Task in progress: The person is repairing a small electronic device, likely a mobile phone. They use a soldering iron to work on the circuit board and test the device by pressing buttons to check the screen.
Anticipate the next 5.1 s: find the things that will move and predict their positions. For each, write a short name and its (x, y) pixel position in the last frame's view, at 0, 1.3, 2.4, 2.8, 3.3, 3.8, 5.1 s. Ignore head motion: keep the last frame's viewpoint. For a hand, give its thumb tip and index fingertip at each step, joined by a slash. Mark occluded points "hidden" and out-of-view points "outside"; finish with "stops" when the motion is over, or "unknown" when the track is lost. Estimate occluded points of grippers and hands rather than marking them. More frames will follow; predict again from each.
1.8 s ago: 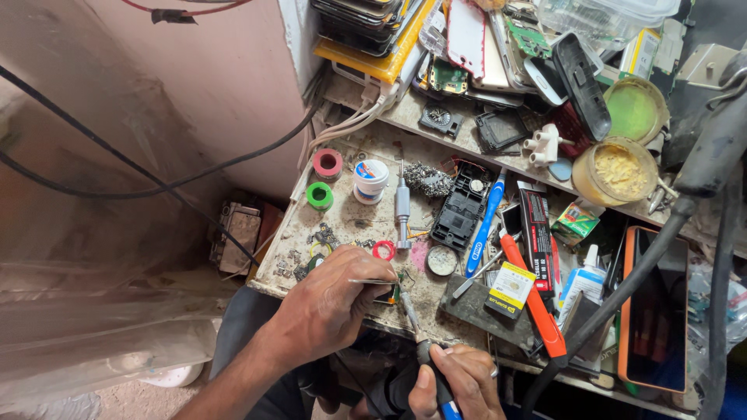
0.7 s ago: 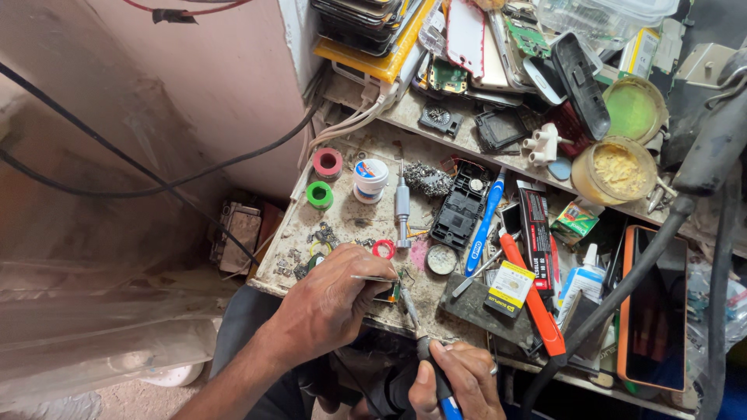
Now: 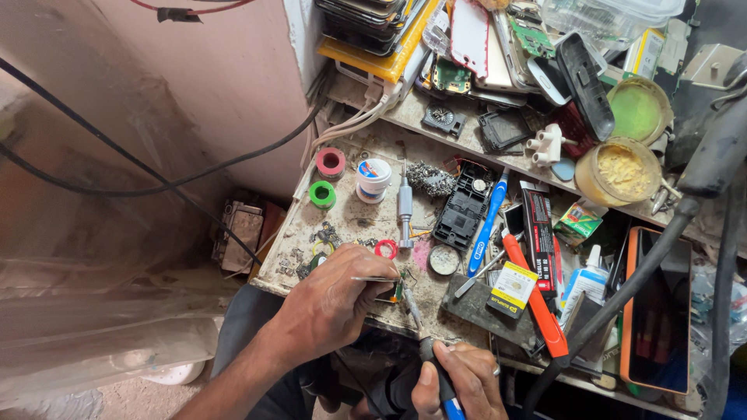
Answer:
blue-handled soldering iron: (428, 352) (428, 349) (429, 355) (427, 355) (425, 355) (433, 356) (460, 351)
metal tweezers: (375, 279) (374, 278) (369, 279) (371, 280) (370, 280) (362, 281) (199, 338)
phone circuit board with screen: (382, 292) (381, 291) (380, 291) (379, 291) (378, 292) (379, 290) (337, 284)
left hand: (388, 287)/(390, 271) (386, 286)/(389, 271) (386, 287)/(385, 272) (384, 289)/(387, 274) (382, 289)/(386, 274) (383, 285)/(381, 273) (233, 337)/(222, 322)
right hand: (427, 362)/(439, 345) (425, 359)/(438, 342) (428, 364)/(440, 349) (424, 365)/(438, 350) (423, 365)/(436, 349) (435, 366)/(448, 350) (462, 358)/(472, 339)

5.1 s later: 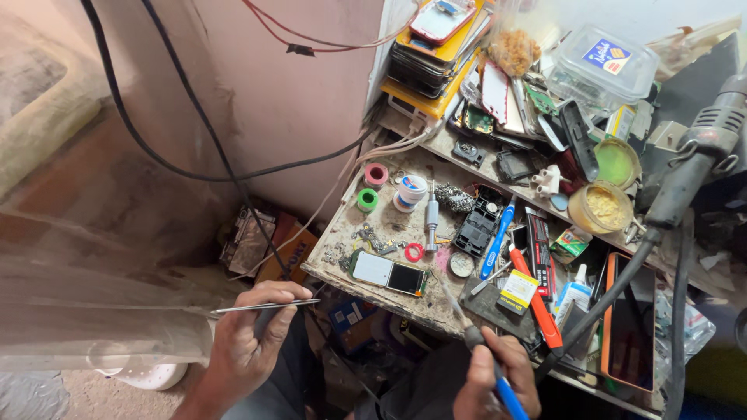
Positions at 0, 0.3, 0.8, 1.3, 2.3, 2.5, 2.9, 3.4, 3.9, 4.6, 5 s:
blue-handled soldering iron: (477, 342) (480, 358) (490, 366) (453, 338) (428, 296) (427, 294) (433, 295) (450, 342) (435, 348) (432, 345) (428, 345)
metal tweezers: (266, 306) (333, 299) (399, 282) (320, 273) (355, 276) (356, 276) (355, 277) (360, 278) (361, 250) (369, 259) (373, 265)
phone circuit board with screen: (386, 273) (386, 273) (399, 273) (339, 265) (367, 269) (368, 268) (368, 269) (373, 273) (343, 247) stops
left hand: (292, 309)/(288, 294) (333, 310)/(340, 291) (384, 290)/(402, 256) (335, 287)/(342, 241) (356, 292)/(376, 247) (359, 292)/(376, 247) (359, 292)/(377, 247) (365, 284)/(378, 257) (375, 262)/(377, 260) (385, 274)/(384, 259) (387, 279)/(386, 263)
right hand: (480, 347)/(488, 332) (488, 366)/(491, 351) (495, 371)/(499, 357) (454, 341)/(464, 324) (414, 278)/(429, 259) (415, 277)/(428, 257) (424, 281)/(438, 263) (457, 349)/(462, 334) (436, 357)/(445, 344) (438, 354)/(445, 341) (428, 354)/(438, 341)

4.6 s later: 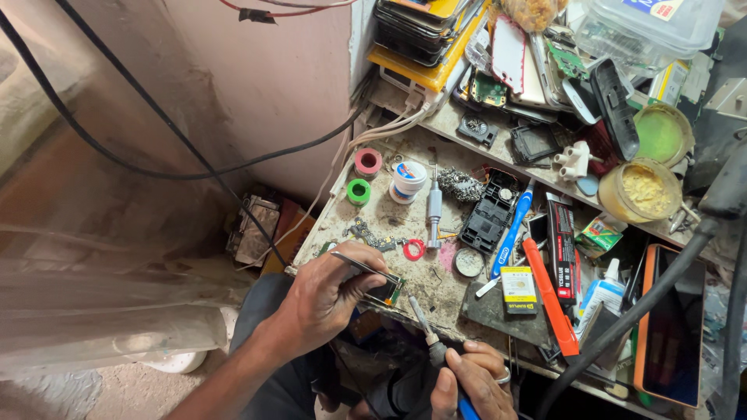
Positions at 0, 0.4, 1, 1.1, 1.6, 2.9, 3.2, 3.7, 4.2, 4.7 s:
metal tweezers: (362, 266) (367, 272) (384, 284) (386, 280) (392, 280) stops
left hand: (382, 283)/(379, 266) (384, 288)/(381, 271) (388, 295)/(393, 275) (386, 293)/(394, 273) (390, 292)/(398, 276) (383, 291)/(401, 276) (385, 297)/(401, 278) stops
right hand: (446, 367)/(454, 353) (435, 366)/(445, 353) (435, 368)/(445, 354) (435, 367)/(445, 354) (433, 366)/(443, 353) (425, 364)/(437, 352) stops

